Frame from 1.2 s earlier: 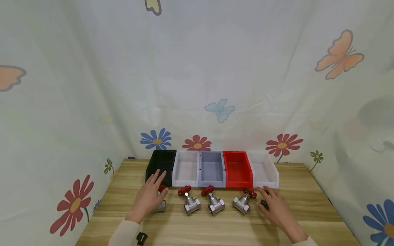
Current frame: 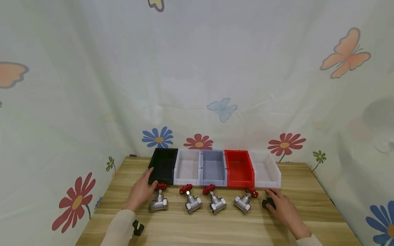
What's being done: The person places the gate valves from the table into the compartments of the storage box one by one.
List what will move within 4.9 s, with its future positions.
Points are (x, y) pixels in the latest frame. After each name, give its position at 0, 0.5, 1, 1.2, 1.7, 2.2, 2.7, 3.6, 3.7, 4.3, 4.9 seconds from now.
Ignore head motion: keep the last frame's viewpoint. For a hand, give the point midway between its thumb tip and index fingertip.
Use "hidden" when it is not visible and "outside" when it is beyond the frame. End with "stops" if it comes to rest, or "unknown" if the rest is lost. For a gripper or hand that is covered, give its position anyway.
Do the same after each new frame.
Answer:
black gate valve with red handwheel: (269, 202) (269, 202) (269, 200) (269, 200) (268, 200) (269, 198) (269, 192) (271, 176) (272, 174) (272, 164) (268, 163)
right hand: (260, 194) (260, 197) (260, 200) (259, 200) (259, 200) (259, 199) (259, 193) (263, 179) (264, 177) (263, 167) (260, 166)

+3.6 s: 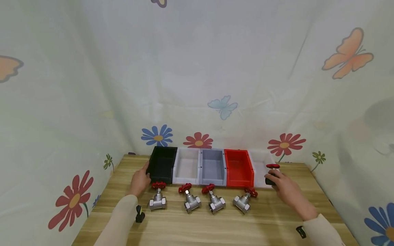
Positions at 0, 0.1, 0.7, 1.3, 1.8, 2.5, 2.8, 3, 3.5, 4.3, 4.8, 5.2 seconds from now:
black gate valve with red handwheel: (272, 176) (272, 174) (272, 164) (268, 163) (265, 166) (263, 167) (262, 168) (261, 169) stops
right hand: (263, 179) (264, 177) (263, 167) (259, 165) (257, 168) (254, 170) (253, 171) (253, 171) (254, 172) (253, 172) (252, 169) (254, 167)

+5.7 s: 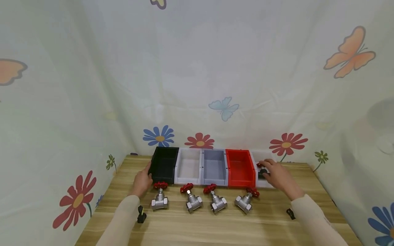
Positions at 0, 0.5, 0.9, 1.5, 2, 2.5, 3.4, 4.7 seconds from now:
right hand: (255, 167) (251, 172) (248, 178) (243, 189) (240, 196) (236, 200) (234, 199) (238, 201)

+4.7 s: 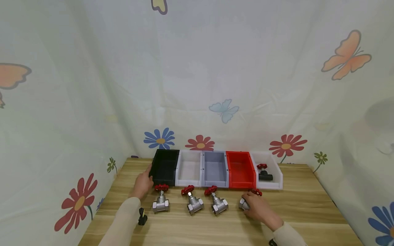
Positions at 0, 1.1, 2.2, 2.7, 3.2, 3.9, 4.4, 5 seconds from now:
silver gate valve with red handwheel: (248, 201) (250, 196) (249, 179) (246, 172) (244, 167) (241, 166) (241, 167) (238, 168)
right hand: (239, 202) (241, 199) (241, 183) (238, 177) (237, 171) (234, 169) stops

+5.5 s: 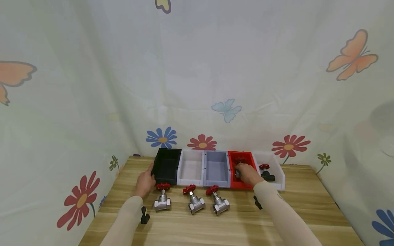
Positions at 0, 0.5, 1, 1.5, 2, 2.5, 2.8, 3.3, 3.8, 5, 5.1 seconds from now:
right hand: (233, 171) (233, 173) (232, 173) (233, 174) (232, 170) (234, 166) (233, 167) (231, 171) (226, 180) (216, 201) (216, 202)

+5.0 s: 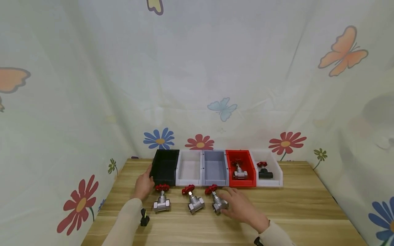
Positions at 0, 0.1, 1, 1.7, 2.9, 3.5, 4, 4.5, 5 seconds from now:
silver gate valve with red handwheel: (217, 200) (217, 200) (217, 200) (216, 200) (216, 200) (216, 199) (217, 197) (216, 191) (217, 182)
right hand: (215, 200) (215, 201) (214, 206) (211, 206) (209, 207) (210, 208) (210, 205) (210, 199) (208, 190)

